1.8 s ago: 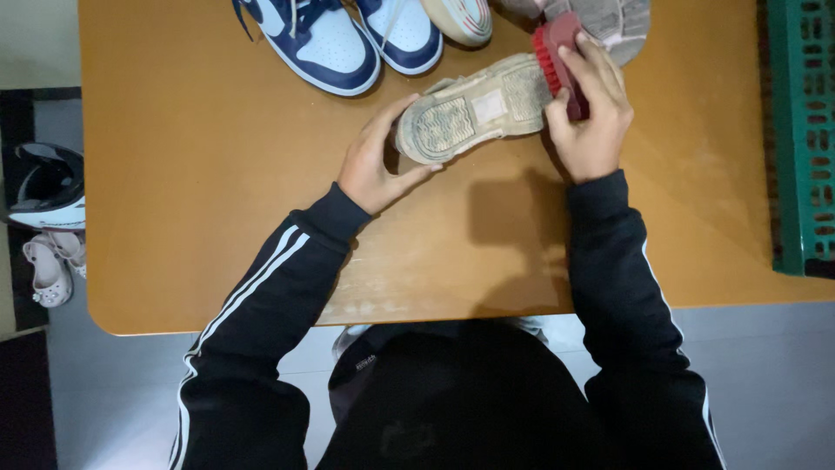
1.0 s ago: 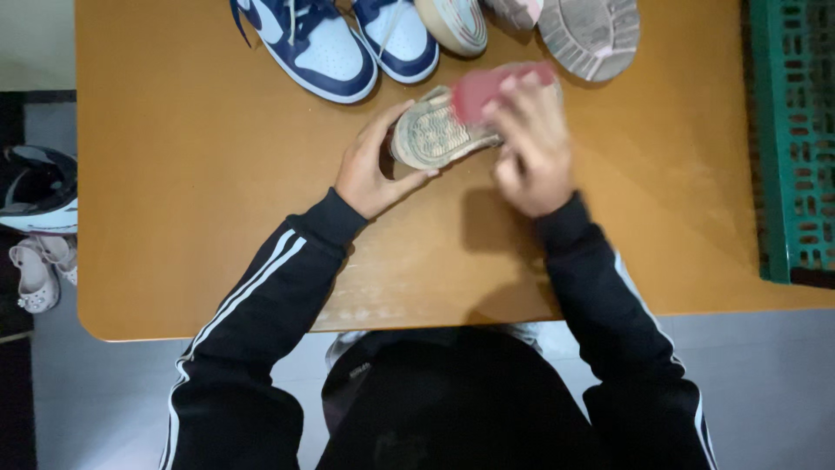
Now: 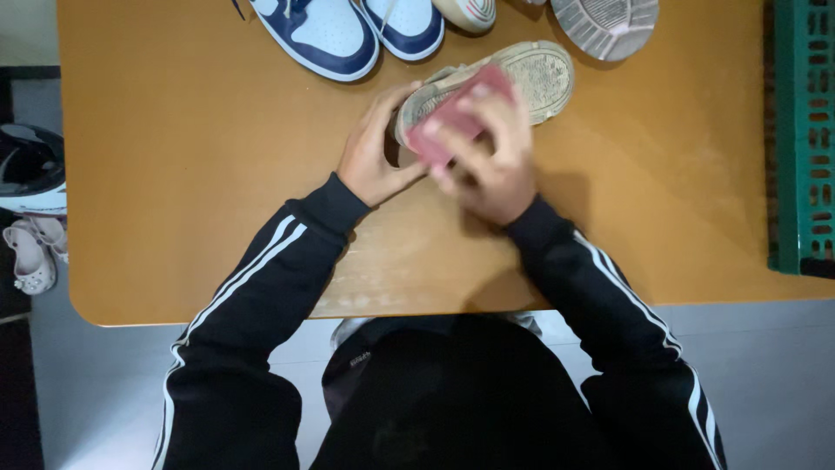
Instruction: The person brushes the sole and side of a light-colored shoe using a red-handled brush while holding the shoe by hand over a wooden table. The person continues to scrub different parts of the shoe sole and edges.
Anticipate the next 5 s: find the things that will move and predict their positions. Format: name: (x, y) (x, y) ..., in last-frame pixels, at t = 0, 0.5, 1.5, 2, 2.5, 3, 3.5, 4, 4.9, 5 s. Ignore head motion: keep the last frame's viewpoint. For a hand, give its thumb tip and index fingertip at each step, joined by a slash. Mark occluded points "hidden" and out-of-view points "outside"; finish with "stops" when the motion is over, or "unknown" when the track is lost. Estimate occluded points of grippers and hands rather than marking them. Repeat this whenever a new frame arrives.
red scrubbing brush: (459, 115) (448, 121) (555, 70) (478, 105) (449, 121) (535, 76) (553, 81) (470, 127) (550, 90) (562, 82)
left hand: (435, 158)/(416, 83) (436, 164)/(416, 83) (438, 160)/(415, 82) (438, 163)/(416, 86) (437, 170)/(415, 86) (440, 166)/(421, 90) (442, 163)/(417, 86) (438, 163)/(420, 81) (423, 179)/(450, 143) (422, 179)/(449, 147)
right hand: (436, 164)/(435, 129) (439, 166)/(433, 126) (525, 93)/(554, 54) (445, 167)/(448, 119) (426, 193)/(431, 132) (493, 121)/(529, 54) (505, 125)/(530, 74) (438, 184)/(436, 145) (514, 136)/(535, 95) (535, 116)/(552, 80)

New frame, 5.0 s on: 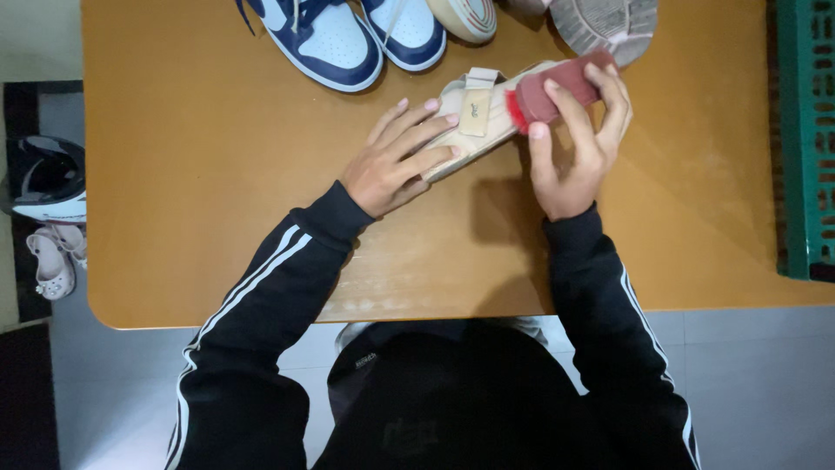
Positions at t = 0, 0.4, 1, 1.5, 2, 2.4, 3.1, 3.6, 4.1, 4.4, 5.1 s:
small beige strap shoe: (485, 117) (489, 131) (495, 132) (498, 137) (502, 161) (488, 138) (484, 134) (488, 137) (491, 119) (487, 117) (481, 128)
red scrubbing brush: (561, 90) (539, 108) (600, 80) (608, 82) (599, 93) (569, 94) (573, 92) (592, 84) (620, 82) (582, 90) (573, 98)
left hand: (424, 185)/(450, 154) (437, 180)/(467, 171) (437, 185)/(478, 175) (436, 180)/(477, 179) (437, 224)/(467, 170) (438, 184)/(431, 180) (441, 195)/(437, 194) (444, 200)/(446, 198) (439, 186)/(442, 182) (443, 178)/(440, 172) (443, 173)/(433, 149)
right hand: (534, 123)/(551, 88) (506, 145)/(526, 115) (572, 99)/(596, 71) (574, 110)/(595, 84) (571, 105)/(591, 80) (551, 119)/(567, 93) (541, 118)/(561, 90) (550, 118)/(571, 86) (570, 105)/(590, 81) (552, 112)/(574, 93) (552, 121)/(573, 105)

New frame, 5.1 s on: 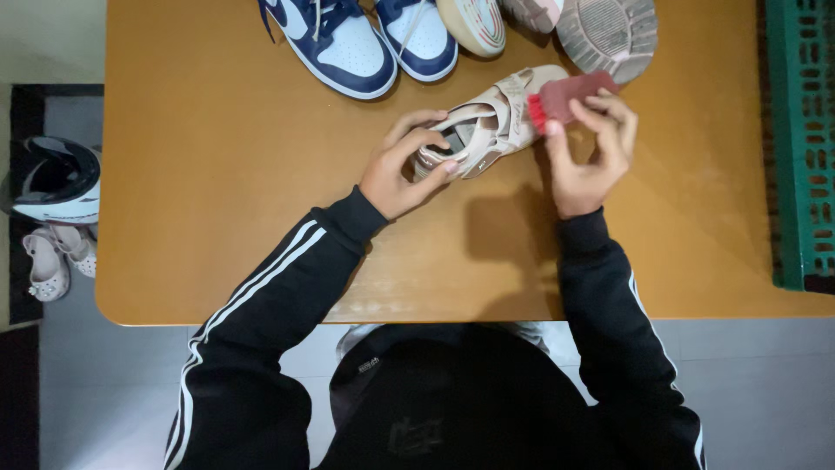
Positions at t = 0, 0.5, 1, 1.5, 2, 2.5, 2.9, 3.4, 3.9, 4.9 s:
small beige strap shoe: (489, 124) (493, 123) (491, 127) (492, 125) (492, 124) (493, 124) (491, 124) (488, 123) (499, 126) (478, 97)
red scrubbing brush: (574, 99) (589, 80) (577, 74) (578, 78) (579, 95) (571, 91) (510, 125) (569, 88) (461, 185) (536, 112)
left hand: (452, 167)/(443, 144) (451, 167)/(444, 144) (450, 167)/(441, 147) (451, 166)/(441, 147) (451, 168)/(442, 147) (453, 169)/(444, 146) (446, 164)/(436, 121) (429, 163)/(433, 132) (413, 155)/(434, 134) (403, 118)/(403, 115)
right hand: (555, 121)/(574, 105) (552, 103)/(578, 89) (543, 99)/(567, 85) (563, 105)/(569, 81) (562, 116)/(571, 88) (556, 111)/(566, 82) (500, 150)/(509, 121) (552, 107)/(576, 79) (457, 209)/(454, 187) (511, 145)/(527, 119)

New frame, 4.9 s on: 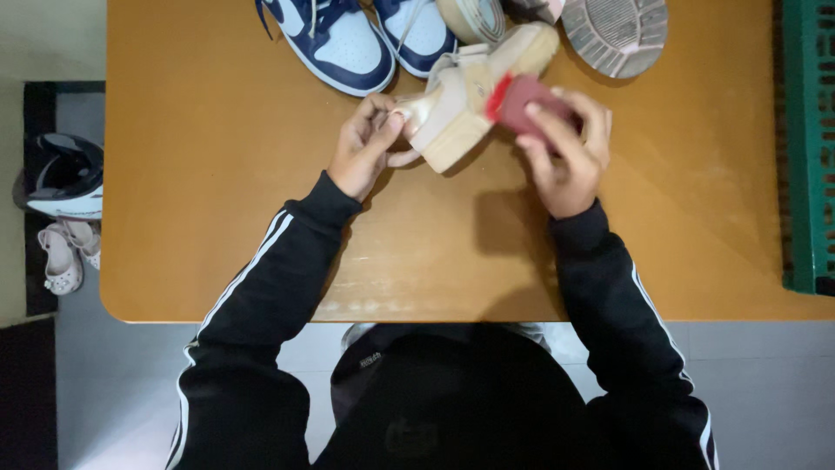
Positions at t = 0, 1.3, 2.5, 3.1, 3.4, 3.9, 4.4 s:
small beige strap shoe: (475, 94) (485, 100) (479, 103) (468, 107) (468, 108) (470, 115) (487, 102)
red scrubbing brush: (532, 108) (536, 80) (545, 64) (461, 118) (471, 113) (551, 80) (463, 133)
left hand: (398, 117)/(400, 114) (403, 132)/(411, 119) (439, 171)/(428, 125) (416, 147)/(413, 116) (416, 145)/(413, 120) (434, 163)/(418, 127) (391, 122)/(426, 126)
right hand: (509, 143)/(523, 116) (539, 108)/(542, 83) (542, 100)/(541, 59) (460, 172)/(453, 133) (462, 163)/(488, 109) (504, 110)/(559, 73) (432, 188)/(453, 142)

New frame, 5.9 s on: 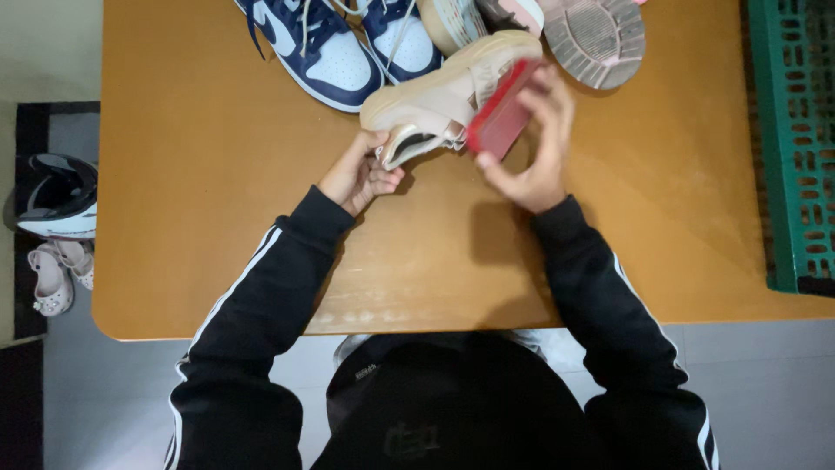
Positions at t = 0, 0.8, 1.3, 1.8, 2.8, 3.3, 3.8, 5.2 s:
small beige strap shoe: (450, 99) (448, 106) (457, 119) (480, 124) (483, 125) (465, 114) (477, 121) (445, 132)
red scrubbing brush: (506, 110) (535, 84) (577, 77) (466, 144) (551, 89) (512, 112) (457, 191) (518, 88)
left hand: (380, 132)/(398, 155) (387, 144)/(397, 171) (406, 163)/(413, 164) (391, 144)/(428, 158) (403, 151)/(431, 160) (391, 135)/(411, 139) (419, 190)/(408, 154) (416, 173)/(398, 156)
right hand: (486, 149)/(531, 92) (499, 118)/(543, 82) (536, 98)/(582, 68) (432, 199)/(445, 159) (520, 115)/(552, 82) (470, 162)/(513, 113) (429, 257)/(445, 205) (486, 118)/(522, 79)

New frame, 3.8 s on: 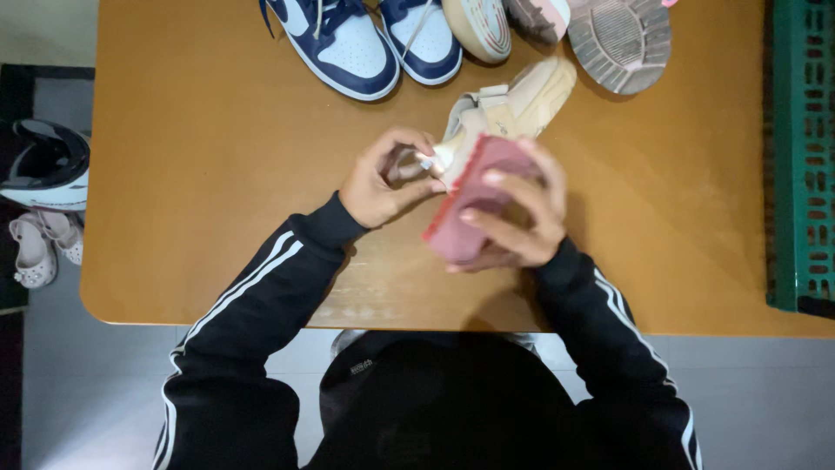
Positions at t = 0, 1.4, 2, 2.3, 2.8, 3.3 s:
small beige strap shoe: (502, 123) (467, 132) (470, 131) (471, 128) (472, 128) (470, 136)
red scrubbing brush: (480, 198) (546, 88) (550, 92) (548, 97) (554, 92) (554, 106)
left hand: (435, 192)/(427, 154) (434, 174)/(416, 156) (415, 146)/(417, 128) (440, 159)/(446, 125) (439, 164)/(446, 132) (436, 168)/(427, 149)
right hand: (446, 265)/(468, 215) (509, 118)/(551, 79) (510, 122)/(544, 93) (520, 132)/(558, 82) (532, 120)/(558, 79) (538, 138)/(561, 91)

